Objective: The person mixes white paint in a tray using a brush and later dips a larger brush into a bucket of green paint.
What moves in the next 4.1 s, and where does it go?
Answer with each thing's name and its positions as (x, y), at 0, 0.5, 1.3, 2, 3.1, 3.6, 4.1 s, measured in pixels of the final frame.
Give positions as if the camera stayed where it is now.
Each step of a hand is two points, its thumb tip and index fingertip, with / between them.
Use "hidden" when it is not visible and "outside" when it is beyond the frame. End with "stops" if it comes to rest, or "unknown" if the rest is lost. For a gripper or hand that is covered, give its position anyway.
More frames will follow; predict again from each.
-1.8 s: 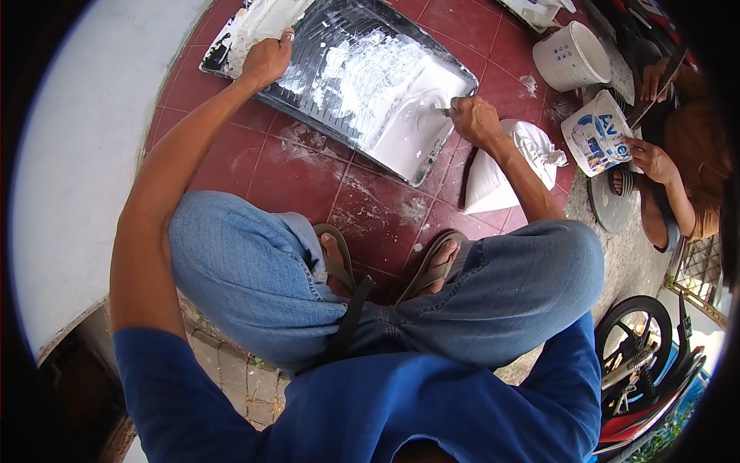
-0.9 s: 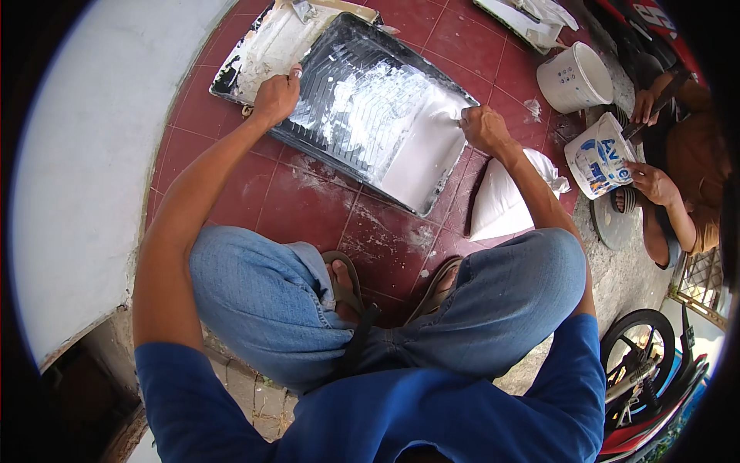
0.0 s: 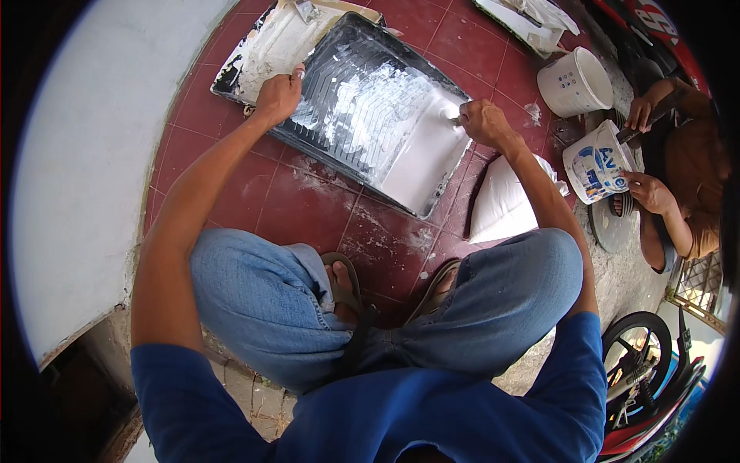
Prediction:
small paintbrush: (454, 120) (463, 118) (447, 148) (422, 171) (410, 186) (415, 171) (414, 164)
black paint tray: (372, 111) (373, 110) (377, 109) (375, 109) (372, 111) (358, 109) (356, 111)
left hand: (302, 66)/(291, 92) (303, 63)/(291, 89) (304, 61)/(290, 86) (303, 60)/(290, 87) (298, 57)/(286, 85) (280, 65)/(270, 89) (280, 52)/(267, 72)
right hand: (465, 112)/(470, 111) (471, 109)/(475, 109) (454, 146)/(457, 146) (433, 166)/(439, 167) (422, 176)/(430, 176) (422, 171)/(427, 169) (420, 164)/(425, 162)

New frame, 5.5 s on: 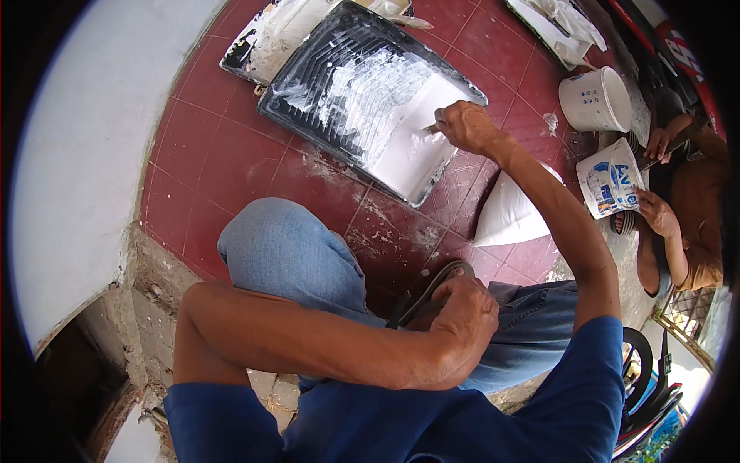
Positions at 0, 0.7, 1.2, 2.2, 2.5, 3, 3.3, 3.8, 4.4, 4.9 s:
small paintbrush: (431, 128) (455, 110) (462, 113) (406, 170) (411, 175) (433, 151) (431, 154) (418, 183) (413, 150) (447, 143)
left hand: (462, 311)/(464, 296) (455, 332)/(460, 313) (443, 348)/(452, 330) (447, 348)/(454, 328) (444, 346)/(455, 326) (442, 348)/(451, 328) (446, 347)/(454, 327) (445, 350)/(451, 328) (439, 347)/(442, 330) (440, 353)/(442, 336)
right hand: (444, 124)/(448, 123) (471, 103)/(473, 106) (471, 105)/(475, 107) (417, 167)/(420, 164) (422, 175)/(425, 172) (439, 155)/(444, 155) (437, 154)/(442, 154) (423, 176)/(428, 174) (422, 143)/(428, 142) (452, 142)/(456, 141)

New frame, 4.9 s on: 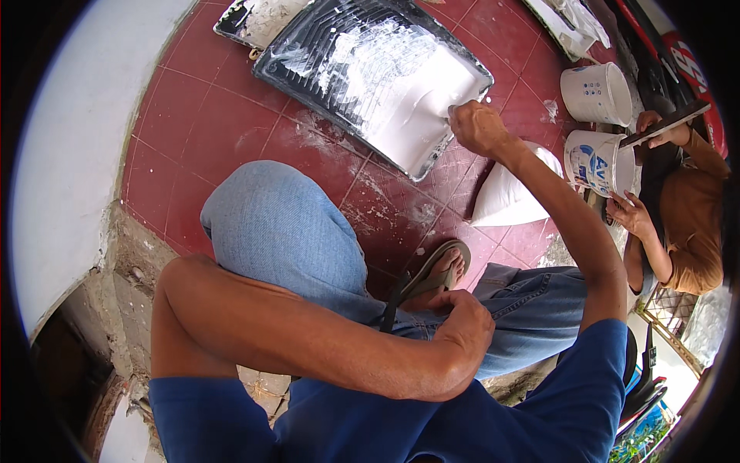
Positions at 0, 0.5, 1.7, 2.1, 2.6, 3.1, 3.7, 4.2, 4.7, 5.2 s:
small paintbrush: (447, 118) (443, 108) (461, 74) (448, 80) (414, 114) (443, 117) (444, 125) (470, 90) (451, 81) (462, 103)
left hand: (444, 335)/(446, 316) (448, 332)/(454, 310) (443, 335)/(459, 302) (450, 327)/(463, 297) (442, 336)/(463, 300) (450, 326)/(456, 304) stops
right hand: (453, 118)/(457, 117) (451, 111)/(456, 112) (474, 77)/(478, 79) (460, 82)/(463, 82) (429, 123)/(428, 120) (450, 121)/(454, 120) (457, 110)/(462, 111) (471, 87)/(476, 90) (466, 82)/(469, 84) (470, 93)/(474, 94)

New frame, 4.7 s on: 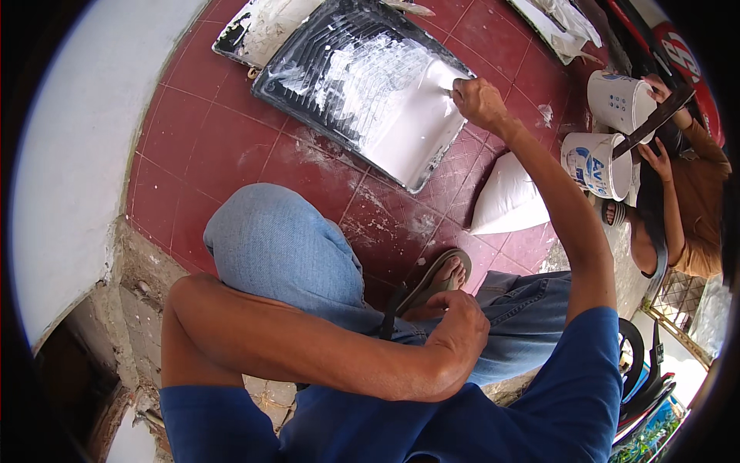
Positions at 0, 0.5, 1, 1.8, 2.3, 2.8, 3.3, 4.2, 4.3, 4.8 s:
small paintbrush: (449, 93) (459, 114) (468, 87) (457, 98) (436, 140) (407, 139) (410, 171) (411, 148) stops
left hand: (449, 332)/(454, 309) (448, 330)/(452, 311) (447, 328)/(452, 310) (449, 329)/(455, 310) (445, 342)/(455, 312) (447, 335)/(454, 315) (443, 336)/(451, 316) (442, 339)/(450, 317) (442, 338)/(451, 316) (433, 346)/(451, 316)
right hand: (463, 93)/(466, 95) (467, 104)/(471, 104) (469, 90)/(472, 91) (463, 102)/(465, 102) (445, 135)/(447, 135) (424, 149)/(423, 146) (418, 171)/(418, 168) (424, 148)/(426, 146) stops

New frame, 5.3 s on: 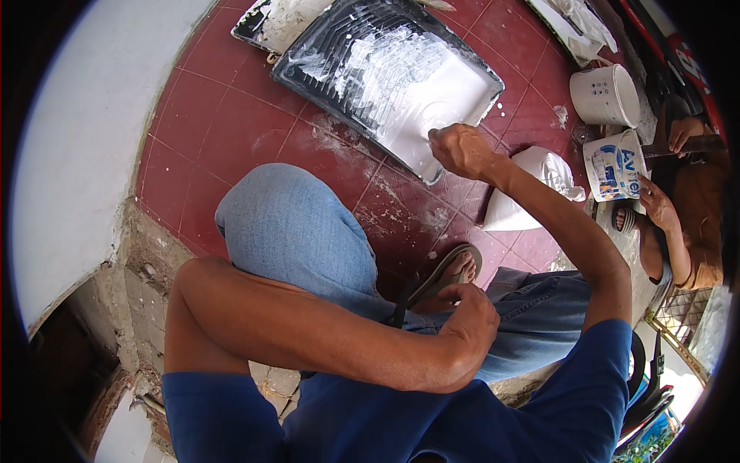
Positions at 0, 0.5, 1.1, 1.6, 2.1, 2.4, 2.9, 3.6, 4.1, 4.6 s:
small paintbrush: (431, 138) (439, 151) (478, 96) (473, 84) (462, 87) (468, 85) (428, 130) (468, 109) (431, 161) (485, 86)
right hand: (439, 147)/(444, 145) (448, 151)/(452, 149) (479, 98)/(483, 98) (480, 88)/(485, 92) (475, 85)/(480, 88) (477, 86)/(480, 89) (437, 142)/(438, 138) (470, 115)/(472, 108) (440, 170)/(440, 164) (488, 87)/(492, 88)

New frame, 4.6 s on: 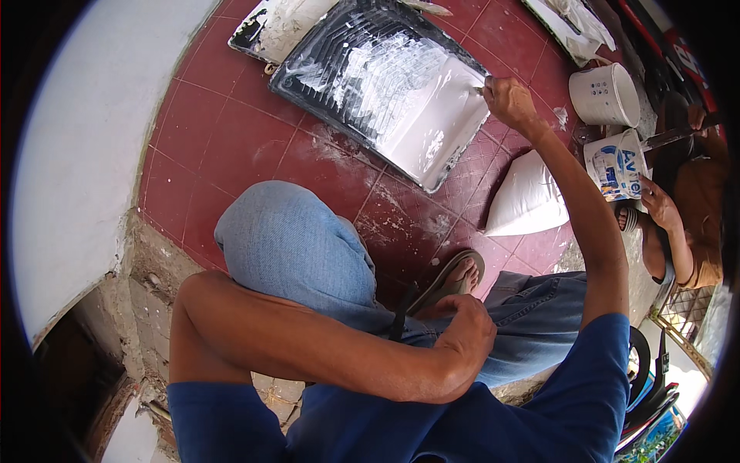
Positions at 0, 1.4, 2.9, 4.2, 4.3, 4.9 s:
small paintbrush: (480, 90) (477, 96) (464, 96) (451, 118) (449, 116) (436, 125)
right hand: (483, 91)/(487, 92) (481, 91)/(484, 92) (478, 86)/(481, 85) (463, 102)/(467, 104) (463, 103)/(467, 105) (450, 125)/(452, 128)

